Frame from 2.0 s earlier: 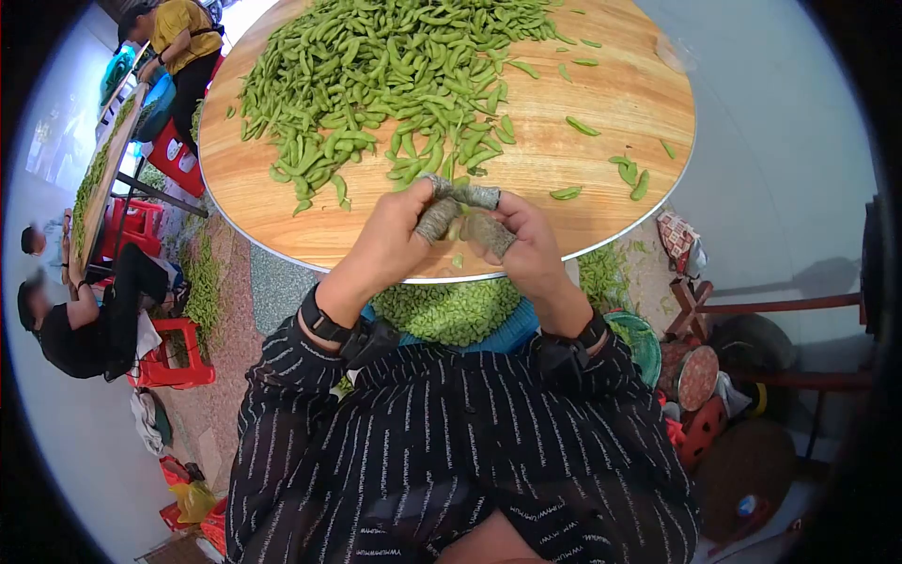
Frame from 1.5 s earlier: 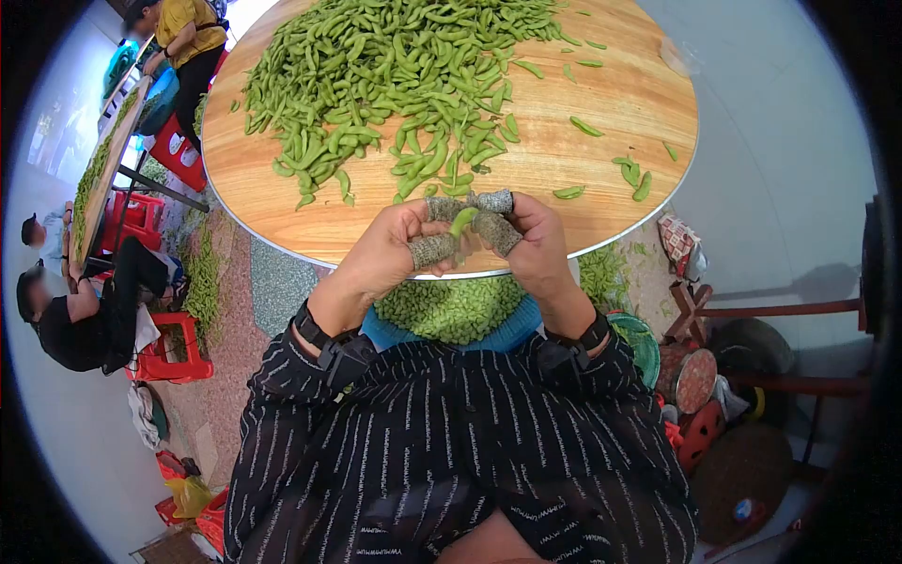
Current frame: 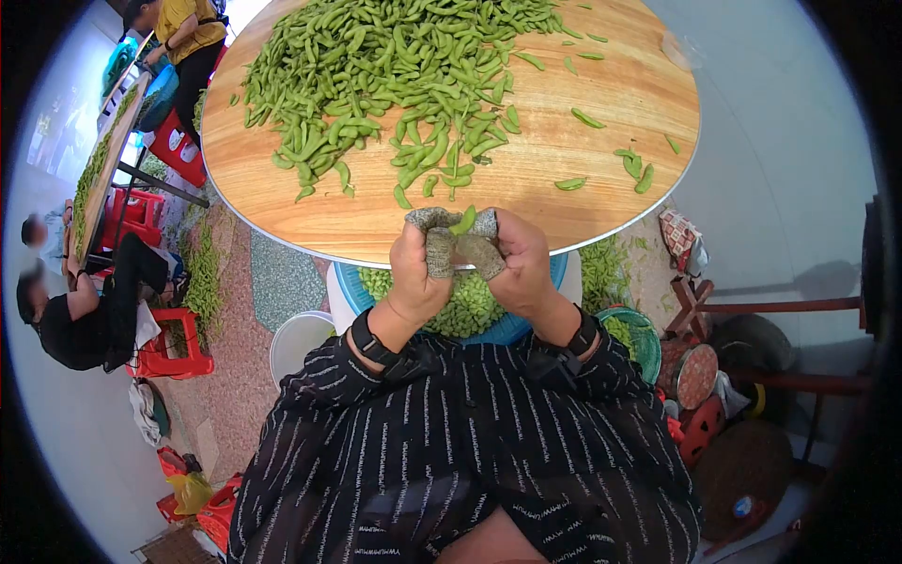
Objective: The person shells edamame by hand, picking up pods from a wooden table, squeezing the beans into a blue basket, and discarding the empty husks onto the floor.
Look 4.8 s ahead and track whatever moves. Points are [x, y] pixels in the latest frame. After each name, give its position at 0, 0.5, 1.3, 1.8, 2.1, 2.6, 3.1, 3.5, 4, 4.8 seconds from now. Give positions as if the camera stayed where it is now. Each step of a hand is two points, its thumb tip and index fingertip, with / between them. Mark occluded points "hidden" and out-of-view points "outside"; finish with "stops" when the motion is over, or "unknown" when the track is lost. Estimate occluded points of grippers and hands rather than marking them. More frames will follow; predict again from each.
green edamame pod: [464, 221] [463, 228] [464, 255] [475, 263] hidden hidden hidden hidden hidden hidden
left hand: [447, 235]/[446, 215] [454, 255]/[446, 233] [445, 270]/[450, 236] [460, 270]/[459, 254] [471, 202]/[459, 187] [467, 174]/[462, 163] [458, 221]/[457, 196] [449, 234]/[448, 223] [441, 294]/[443, 284] [453, 290]/[450, 287]
right hand: [464, 244]/[466, 236] [482, 255]/[476, 248] [499, 274]/[491, 259] [500, 267]/[497, 256] [592, 217]/[586, 199] [487, 231]/[488, 187] [484, 235]/[475, 225] [477, 227]/[467, 225] [550, 229]/[541, 220] [541, 274]/[533, 264]

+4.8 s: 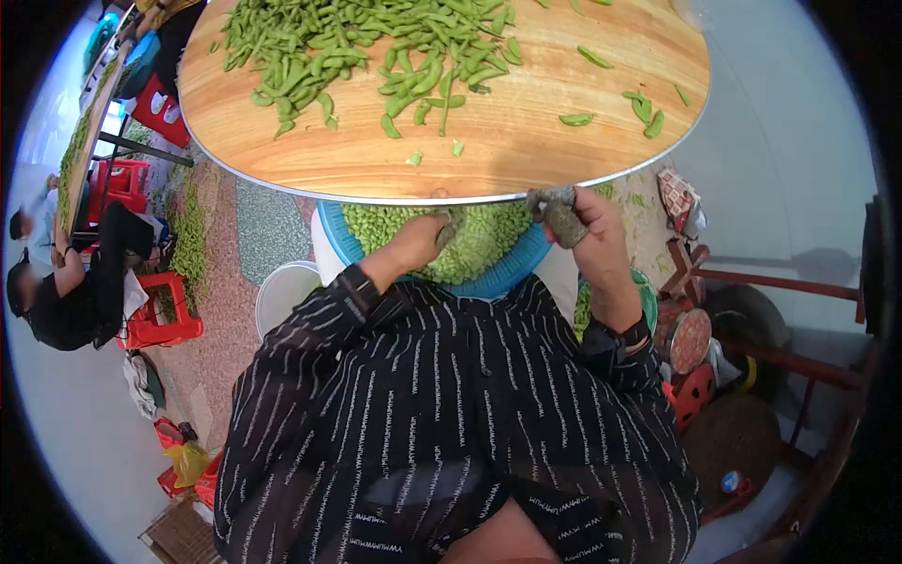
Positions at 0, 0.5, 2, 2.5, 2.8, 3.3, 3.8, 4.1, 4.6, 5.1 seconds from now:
small edamame pod piece: hidden [459, 206] [465, 197] [455, 214] [497, 178] [560, 125] [609, 87] [612, 66] stops
left hand: [445, 232]/[442, 229] [452, 216]/[455, 167] [446, 203]/[456, 194] [446, 214]/[445, 208] [440, 240]/[445, 219] [435, 234]/[452, 211] [445, 260]/[455, 251] [448, 250]/[450, 245] [475, 211]/[476, 201] [496, 166]/[487, 146]
right hand: [547, 210]/[538, 199] [476, 225]/[468, 230] [474, 223]/[469, 217] [469, 219]/[453, 203] [461, 228]/[446, 213] [462, 247]/[455, 229] [605, 129]/[609, 101] [593, 171]/[596, 153] [501, 222]/[487, 184] [530, 172]/[520, 146]

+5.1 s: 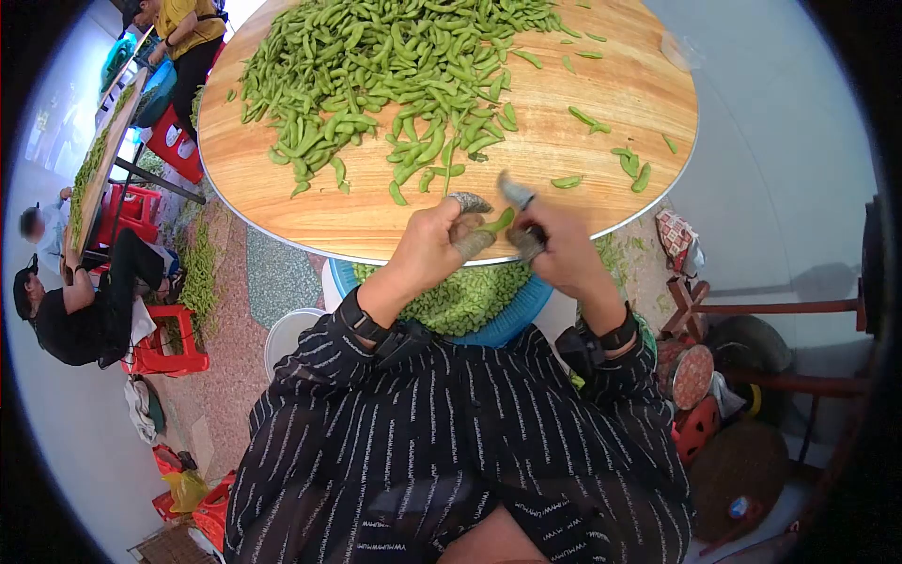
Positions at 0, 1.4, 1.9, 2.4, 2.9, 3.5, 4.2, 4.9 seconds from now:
green edamame pod: hidden hidden hidden hidden [449, 207] [470, 222] [466, 233] [465, 227]
thin green stem: [448, 169] [569, 161] stops
flat edamame pod: [498, 221] hidden [577, 183] stops
left hand: [491, 233]/[483, 215] [469, 183]/[461, 176] [477, 216]/[486, 199] [459, 254]/[462, 227] [435, 220]/[446, 225] [456, 239]/[467, 234] [462, 257]/[462, 236] [449, 247]/[451, 245]
right hand: [521, 237]/[513, 214] [557, 188]/[546, 164] [480, 219]/[475, 198] [502, 241]/[498, 233] [503, 212]/[495, 206] [476, 245]/[466, 230] [472, 250]/[466, 244] [475, 252]/[468, 250]

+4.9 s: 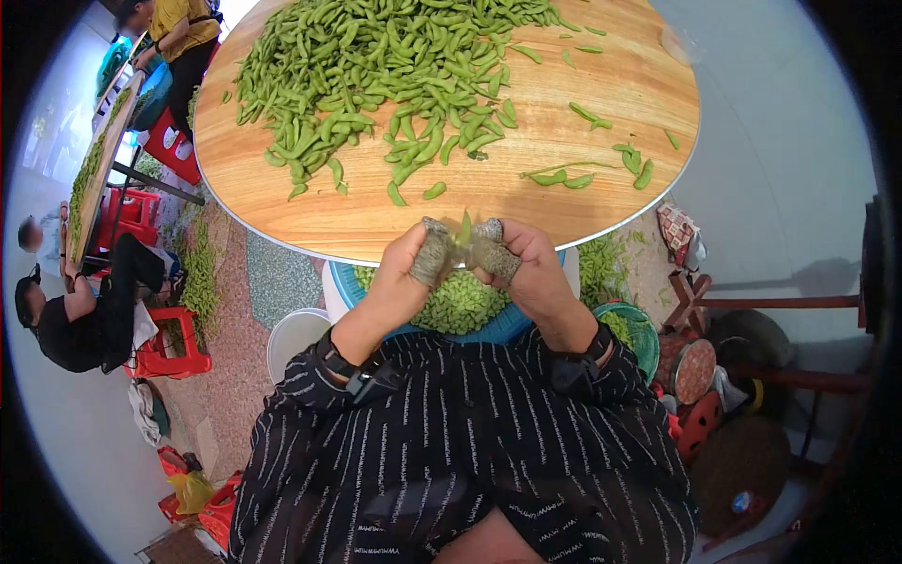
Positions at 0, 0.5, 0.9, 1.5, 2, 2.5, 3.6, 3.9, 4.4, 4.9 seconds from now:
green edamame pod: [465, 230] [458, 240] [458, 243] [461, 247] [461, 252] [454, 243] hidden hidden hidden hidden
short edamame pod: [434, 190] [434, 190] [434, 190] [434, 190] [434, 190] hidden hidden hidden [361, 193] [403, 212]
small bunch of edamame pods: [634, 165] [634, 165] [634, 165] [634, 165] [634, 165] [634, 165] [634, 165] [634, 165] [593, 124] hidden
left hand: [450, 250]/[452, 247] [449, 271]/[441, 246] [453, 277]/[439, 254] [454, 276]/[447, 252] [454, 282]/[446, 261] [444, 258]/[444, 262] [441, 198]/[432, 184] [440, 193]/[436, 183] [346, 191]/[360, 185] [401, 219]/[403, 201]
right hand: [476, 256]/[469, 253] [471, 261]/[462, 257] [475, 267]/[466, 264] [477, 265]/[468, 265] [474, 281]/[465, 273] [475, 276]/[477, 264] [564, 193]/[561, 182] [667, 296]/[669, 288] [601, 137]/[597, 124] [601, 270]/[601, 252]

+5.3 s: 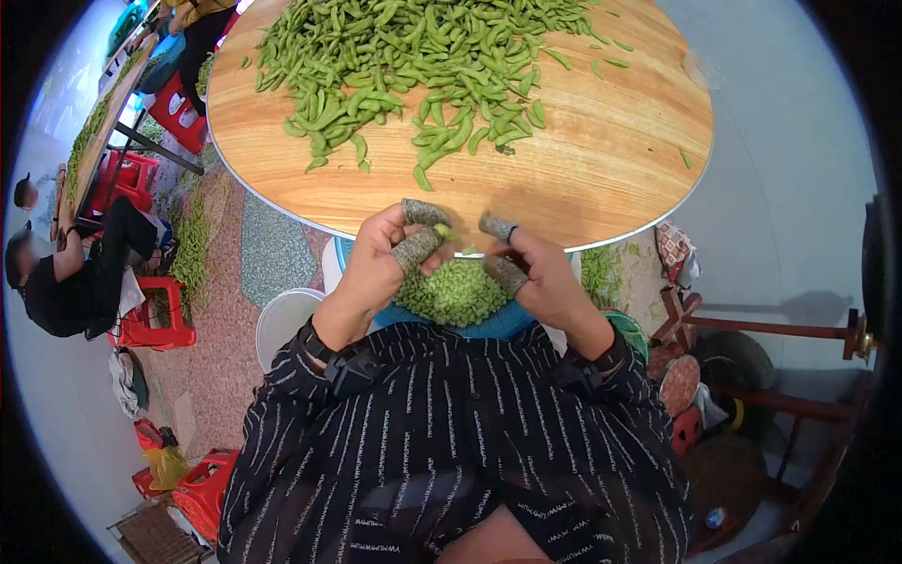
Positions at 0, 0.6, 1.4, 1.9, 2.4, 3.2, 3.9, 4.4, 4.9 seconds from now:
short edamame pod: [443, 230] [468, 220] [482, 231] [475, 238] [479, 242] [485, 239] [472, 257] [457, 266] [464, 267]
left hand: [439, 237]/[445, 221] [456, 222]/[460, 209] [450, 252]/[463, 227] [458, 236]/[466, 237] [469, 249]/[473, 247] [484, 257]/[481, 246] [461, 239]/[461, 244] [451, 261]/[449, 262] [456, 261]/[457, 261]
right hand: [496, 270]/[490, 246] [484, 241]/[473, 233] [488, 246]/[482, 241] [489, 253]/[480, 241] [491, 253]/[476, 237] [500, 261]/[483, 244] [492, 271]/[491, 252] [474, 282]/[469, 268] [471, 275]/[458, 257]

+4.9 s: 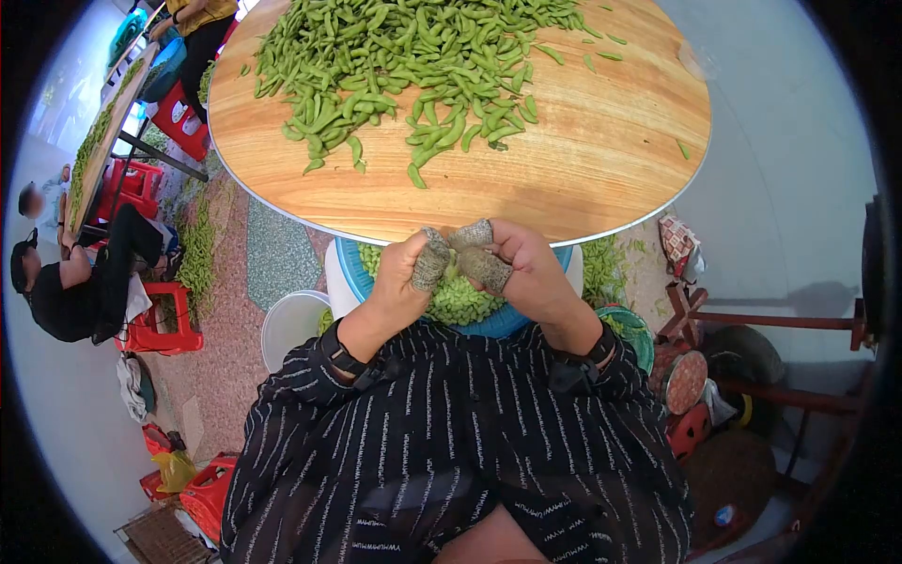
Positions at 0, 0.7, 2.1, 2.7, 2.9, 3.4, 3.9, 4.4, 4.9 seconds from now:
green edamame pod: hidden hidden hidden [392, 146] [463, 177] [470, 201] [475, 207] [459, 221] hidden
left hand: [446, 254]/[448, 256] [454, 241]/[450, 238] [425, 186]/[418, 170] [417, 152]/[412, 148] [437, 181]/[436, 185] [448, 207]/[448, 205] [459, 228]/[452, 214] [437, 195]/[442, 225] [458, 244]/[455, 247]
right hand: [461, 267]/[448, 250] [469, 267]/[464, 247] [623, 315]/[625, 309] [507, 227]/[502, 208] [475, 213]/[464, 200] [479, 228]/[474, 222] [481, 228]/[473, 222] [476, 235]/[466, 225] [473, 255]/[468, 251]

